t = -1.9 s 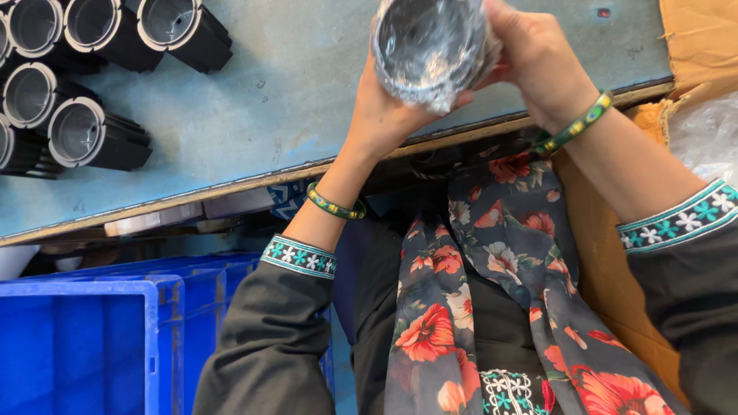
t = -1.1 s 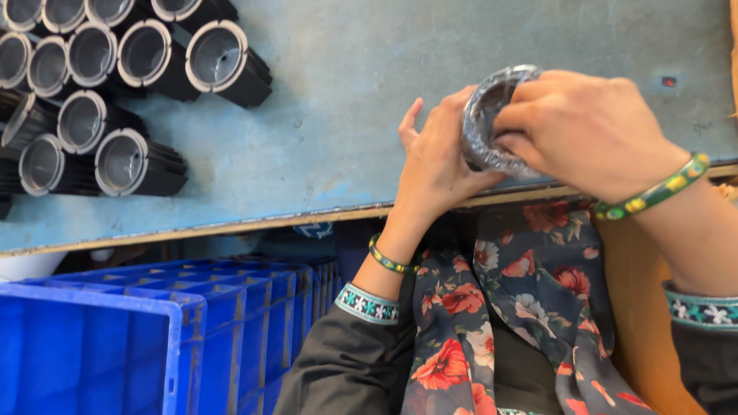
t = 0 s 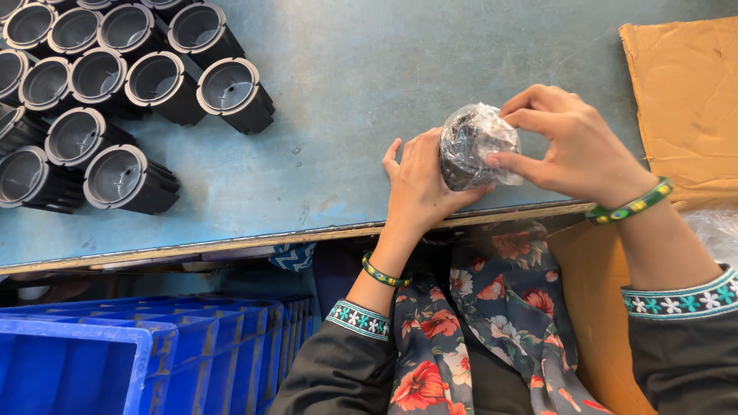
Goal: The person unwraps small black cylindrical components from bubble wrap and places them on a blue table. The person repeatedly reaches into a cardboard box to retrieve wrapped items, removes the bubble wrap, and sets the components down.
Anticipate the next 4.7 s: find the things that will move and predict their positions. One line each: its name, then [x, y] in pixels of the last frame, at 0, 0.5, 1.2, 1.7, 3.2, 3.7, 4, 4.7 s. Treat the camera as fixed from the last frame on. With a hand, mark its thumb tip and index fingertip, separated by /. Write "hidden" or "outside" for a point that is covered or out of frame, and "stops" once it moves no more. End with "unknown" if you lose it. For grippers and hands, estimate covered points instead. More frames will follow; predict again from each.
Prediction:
black finned cylindrical component: [473, 150] [469, 151] [463, 150] [460, 147] [571, 50] outside outside outside
clear plastic wrap bag: [482, 145] [480, 146] [475, 144] [482, 143] [462, 120] [490, 156] [486, 156] [493, 151]
left hand: [490, 189]/[446, 129] [486, 191]/[445, 131] [480, 185]/[438, 127] [476, 182]/[430, 122] [386, 143]/[382, 137] [416, 143]/[417, 138] [414, 139]/[414, 134] [422, 136]/[421, 132]
right hand: [497, 161]/[503, 128] [510, 151]/[524, 143] [497, 160]/[491, 146] [515, 143]/[497, 148] [590, 57]/[601, 48] outside outside [735, 2]/outside

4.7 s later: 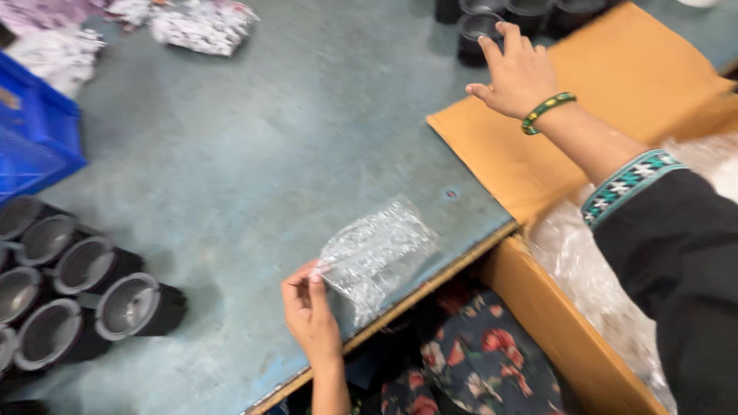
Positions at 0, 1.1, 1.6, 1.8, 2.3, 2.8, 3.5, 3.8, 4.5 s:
clear plastic wrap bag: [378, 256] [321, 334] [370, 315] [370, 339] [377, 347] [375, 362] [378, 362] stops
black finned cylindrical component: hidden outside [616, 314] [549, 300] [354, 256] [351, 279] [360, 287] [356, 288] [351, 278]
clear plastic wrap bag: hidden outside [615, 311] [548, 296] [351, 251] [351, 277] [358, 283] [355, 282] [354, 270]
left hand: [316, 274]/[314, 270] [261, 302]/[263, 292] [329, 285]/[308, 291] [337, 281]/[312, 282] [387, 295]/[319, 250] [384, 301]/[317, 259] [385, 303]/[326, 268] [375, 300]/[316, 280] [378, 294]/[311, 272]
right hand: [470, 93]/[485, 38] [730, 349]/outside [711, 305]/[725, 292] unknown

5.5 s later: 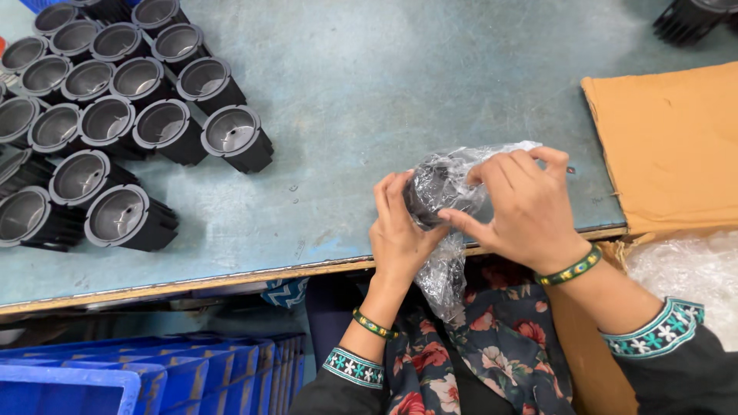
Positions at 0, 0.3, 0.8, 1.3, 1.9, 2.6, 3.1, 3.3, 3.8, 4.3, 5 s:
clear plastic wrap bag: [443, 279] [441, 278] [440, 278] [445, 272] [439, 279] [440, 279] [441, 277] [440, 281] [432, 274] [431, 279] [432, 268]
black finned cylindrical component: [441, 194] [439, 197] [438, 197] [434, 196] [435, 202] [445, 199] [454, 203] [454, 201] [461, 187] [451, 193] [447, 181]
clear plastic wrap bag: [464, 181] [465, 181] [471, 179] [468, 177] [464, 194] [474, 191] [479, 205] [481, 205] [486, 180] [470, 187] [464, 180]
left hand: [449, 220]/[406, 172] [454, 221]/[408, 172] [448, 220]/[408, 173] [445, 215]/[405, 172] [442, 221]/[412, 176] [438, 222]/[417, 176] [443, 226]/[429, 180] [449, 232]/[428, 176] [423, 200]/[412, 175] [391, 189]/[389, 184] [426, 193]/[411, 189]
right hand: [450, 207]/[479, 185] [462, 197]/[480, 198] [492, 203]/[488, 206] [475, 234]/[462, 181] [504, 207]/[487, 203] [501, 208]/[480, 186] [468, 240]/[461, 185] [480, 240]/[472, 185] [504, 190]/[499, 168] [496, 201]/[481, 167] [477, 190]/[468, 183]

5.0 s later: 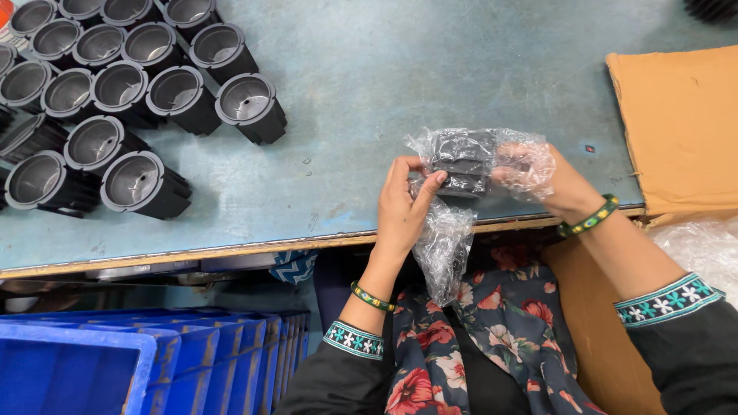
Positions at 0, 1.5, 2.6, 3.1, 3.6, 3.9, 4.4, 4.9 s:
clear plastic wrap bag: [443, 249] [440, 229] [444, 235] [439, 233] outside hidden hidden hidden
black finned cylindrical component: [464, 163] [586, 98] hidden hidden hidden hidden hidden hidden
clear plastic wrap bag: [481, 163] [452, 133] [439, 149] [465, 171] outside hidden hidden hidden
heap of clear plastic wrap: [700, 254] [700, 254] [700, 254] [700, 254] [700, 254] outside outside outside
left hand: [442, 173]/[426, 169] [387, 170]/[382, 174] [406, 168]/[399, 171] [402, 173]/[392, 169] [409, 175]/[403, 166] [415, 178]/[410, 169] [388, 180]/[385, 175] [419, 177]/[418, 171]
right hand: [493, 174]/[484, 166] [586, 110]/[598, 101] [470, 154]/[483, 81] [445, 205]/[424, 165] outside outside outside outside

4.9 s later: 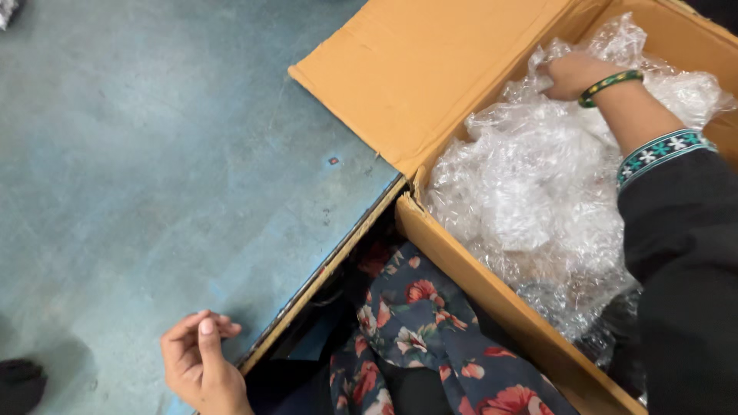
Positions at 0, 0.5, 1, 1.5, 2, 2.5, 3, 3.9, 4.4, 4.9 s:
black finned cylindrical component: hidden hidden hidden hidden hidden [617, 298] [510, 303] [238, 315] [219, 324] [222, 322]
clear plastic wrap bag: hidden hidden hidden hidden hidden [617, 295] [510, 300] [236, 313] [216, 325] [219, 320]
heap of clear plastic wrap: [559, 179] [498, 224] [550, 164] [537, 159] [526, 228] [379, 268] stops
left hand: [206, 321]/[202, 316] [208, 324]/[203, 318] [222, 317]/[214, 314] [238, 312]/[230, 310] [215, 307]/[211, 308] [225, 304]/[217, 305] [229, 306]/[224, 304] [278, 327]/[190, 306] [266, 327]/[183, 308] [266, 327]/[182, 313]
right hand: [545, 91]/[535, 69] [606, 102]/[607, 91] [475, 221]/[484, 198] [472, 214]/[470, 189] [521, 183]/[507, 153] [618, 317]/[628, 264] [535, 190]/[542, 151] [274, 318]/[225, 285] [234, 343]/[210, 332] [246, 328]/[220, 321]

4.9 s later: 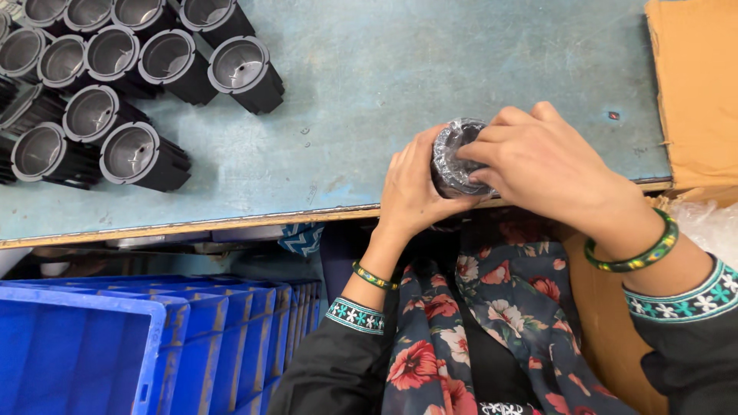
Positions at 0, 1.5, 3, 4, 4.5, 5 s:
black finned cylindrical component: [464, 159] [431, 130] [449, 144] [464, 153] [469, 133] [480, 140]
clear plastic wrap bag: [464, 156] [449, 117] [447, 153] [465, 150] [479, 129] [483, 142]
left hand: [481, 194]/[447, 125] [464, 156]/[394, 106] [460, 165]/[416, 119] [478, 187]/[436, 124] [457, 177]/[413, 127] [424, 165]/[420, 162]
right hand: [480, 179]/[466, 157] [514, 101]/[529, 106] [445, 209]/[453, 204] [492, 185]/[482, 159] [503, 132]/[494, 128] [526, 118]/[509, 113]

